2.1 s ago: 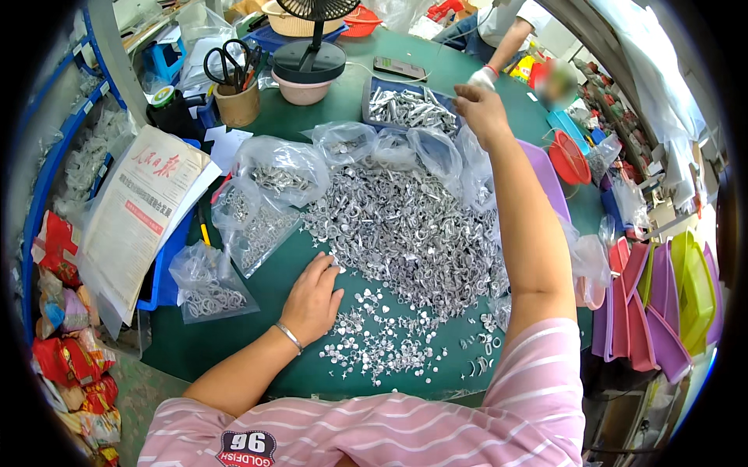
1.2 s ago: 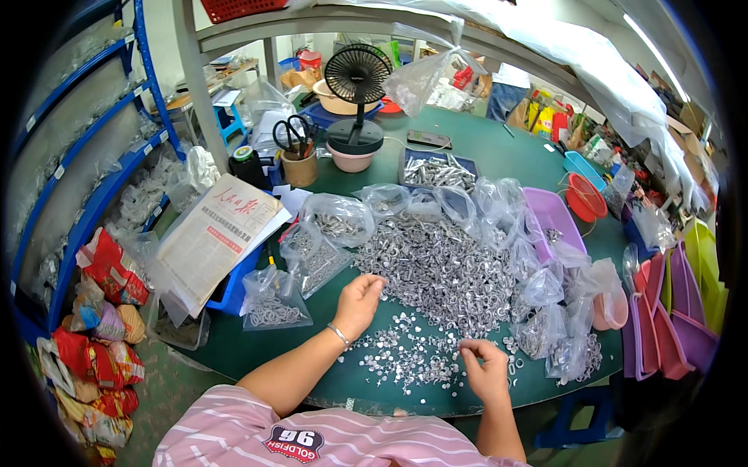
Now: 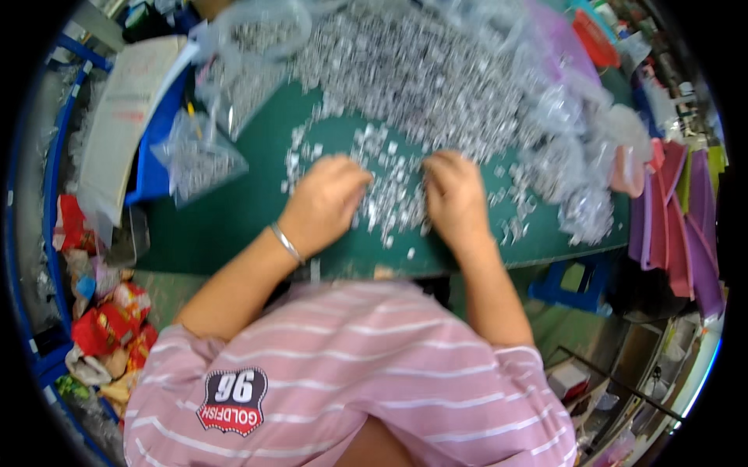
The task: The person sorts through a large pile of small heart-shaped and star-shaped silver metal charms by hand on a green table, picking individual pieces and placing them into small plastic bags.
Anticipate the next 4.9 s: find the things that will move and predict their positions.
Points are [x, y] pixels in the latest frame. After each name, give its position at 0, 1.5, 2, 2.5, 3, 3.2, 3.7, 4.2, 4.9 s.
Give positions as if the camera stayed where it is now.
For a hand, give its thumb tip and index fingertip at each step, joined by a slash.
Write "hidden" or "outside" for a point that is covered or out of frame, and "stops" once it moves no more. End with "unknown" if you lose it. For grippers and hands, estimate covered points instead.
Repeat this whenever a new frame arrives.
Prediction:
left hand: [359, 193]/[366, 181] [386, 228]/[384, 212] [347, 236]/[356, 231] [365, 223]/[374, 213] [353, 242]/[358, 234] [346, 215]/[351, 208] [342, 234]/[346, 223] [357, 232]/[363, 221] [339, 221]/[345, 213]
right hand: [431, 179]/[430, 165] [402, 219]/[400, 206] [416, 248]/[408, 230] [396, 224]/[394, 215] [397, 227]/[394, 220] [394, 210]/[390, 205] [399, 230]/[394, 221] [414, 254]/[417, 244] [410, 184]/[408, 178]

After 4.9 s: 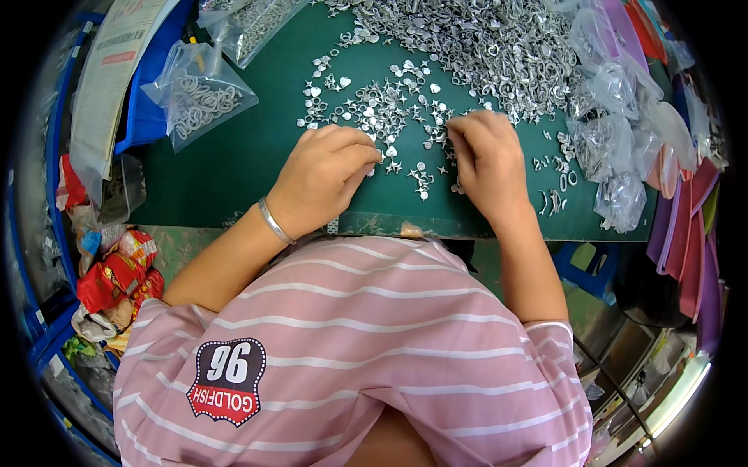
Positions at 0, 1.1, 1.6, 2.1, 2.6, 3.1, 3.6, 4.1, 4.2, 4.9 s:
left hand: [366, 167]/[375, 159] [359, 160]/[365, 154] [371, 130]/[380, 122] [413, 101]/[417, 98] [410, 94]/[414, 89] [407, 107]/[408, 105] [413, 103]/[414, 93] [407, 96]/[414, 91] [401, 93]/[409, 93] [415, 141]/[417, 137]
right hand: [453, 135]/[452, 127] [463, 107]/[465, 103] [459, 104]/[460, 100] [479, 138]/[476, 133] [455, 142]/[458, 138] [464, 148]/[465, 144] [460, 141]/[460, 139] [445, 127]/[447, 123] [445, 125]/[446, 123] [474, 155]/[470, 152]

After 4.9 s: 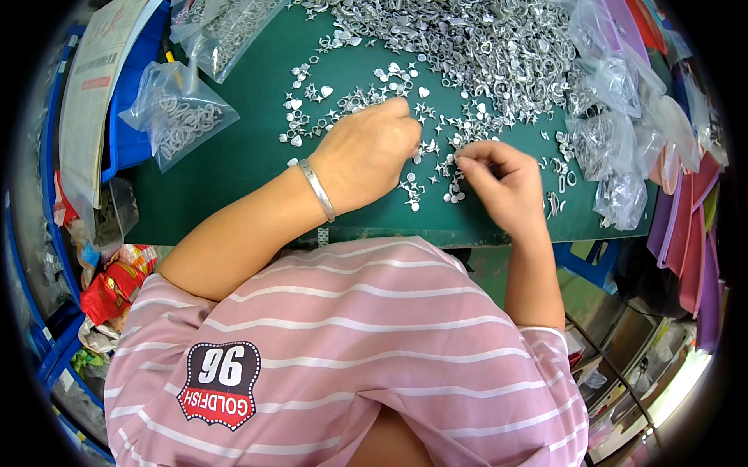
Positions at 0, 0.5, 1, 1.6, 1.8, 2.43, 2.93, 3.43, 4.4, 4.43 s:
left hand: [406, 147]/[407, 143] [397, 148]/[402, 143] [403, 180]/[404, 174] [405, 168]/[408, 164] [404, 161]/[406, 159] [452, 243]/[453, 240] outside outside/[453, 454] [437, 202]/[426, 200] [437, 202]/[426, 200]
right hand: [468, 160]/[464, 156] [462, 158]/[461, 151] [457, 167]/[457, 161] [477, 217]/[476, 211] [483, 209]/[480, 201] [470, 217]/[472, 209] [480, 202]/[482, 197] [472, 203]/[473, 198] [454, 201]/[455, 196] [455, 202]/[456, 196]

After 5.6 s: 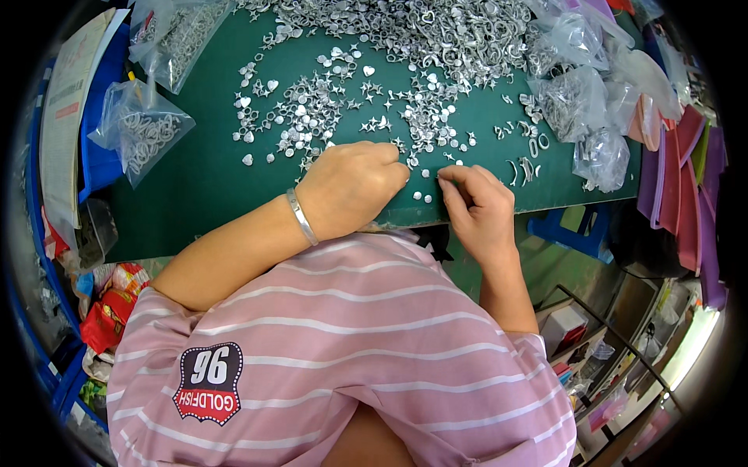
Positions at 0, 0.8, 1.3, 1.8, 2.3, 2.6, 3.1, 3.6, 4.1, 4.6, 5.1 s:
handful of small silver charms: hidden hidden [304, 137] [293, 142] hidden hidden hidden hidden hidden [247, 179] hidden
left hand: [395, 183]/[397, 178] [334, 130]/[341, 127] [335, 144]/[338, 136] [322, 148]/[329, 139] [304, 143]/[311, 134] [313, 151]/[314, 143] [316, 150]/[318, 145] [318, 189]/[322, 182] [317, 194]/[320, 189] [273, 176]/[277, 169] [310, 171]/[310, 162]
right hand: [445, 180]/[445, 177] [422, 168]/[423, 162] [445, 167]/[444, 161] [452, 172]/[449, 170] [390, 162]/[384, 158] [402, 156]/[398, 150] [390, 161]/[388, 155] [391, 191]/[390, 186] [388, 192]/[390, 191] [336, 184]/[333, 180] [343, 189]/[342, 184]

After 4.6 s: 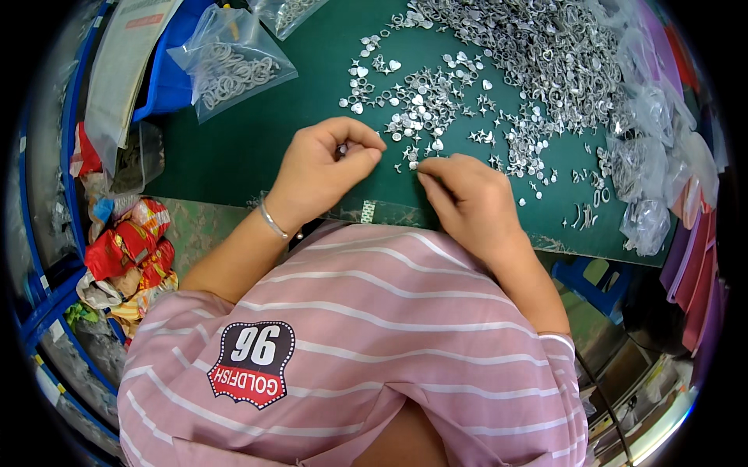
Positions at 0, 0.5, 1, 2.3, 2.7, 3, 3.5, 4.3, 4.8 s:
left hand: [370, 155]/[376, 149] [405, 160]/[408, 152] [397, 158]/[402, 151] [341, 127]/[344, 116] [359, 117]/[354, 108] [352, 105]/[353, 100] [395, 183]/[396, 180] [412, 170]/[421, 160] [445, 174]/[456, 168]
right hand: [429, 181]/[428, 176] [432, 188]/[433, 183] [493, 159]/[481, 166] [390, 141]/[386, 132] [507, 166]/[510, 161] [525, 231]/[528, 228] [522, 213]/[525, 204] [533, 200]/[537, 197] [544, 188]/[545, 185]

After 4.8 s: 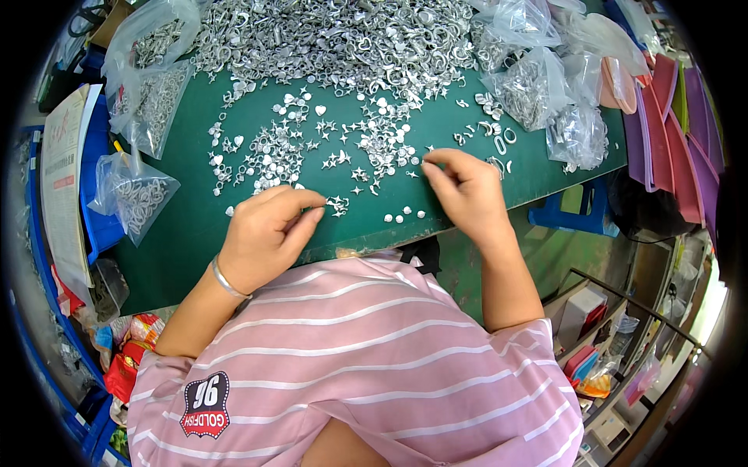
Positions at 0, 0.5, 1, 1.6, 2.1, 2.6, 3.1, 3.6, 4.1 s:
left hand: [316, 210]/[321, 201] [407, 162]/[408, 157] [410, 164]/[413, 163] [409, 170]/[414, 167] [376, 120]/[387, 124] [372, 162]/[375, 155] [390, 168]/[393, 160] [399, 165]/[400, 158] [385, 163]/[389, 158]
right hand: [432, 167]/[433, 163] [444, 167]/[443, 161] [447, 158]/[447, 153] [450, 160]/[449, 161] [421, 155]/[423, 150] [451, 153]/[448, 152] [417, 156]/[414, 150] [436, 154]/[434, 147] [433, 162]/[434, 158]

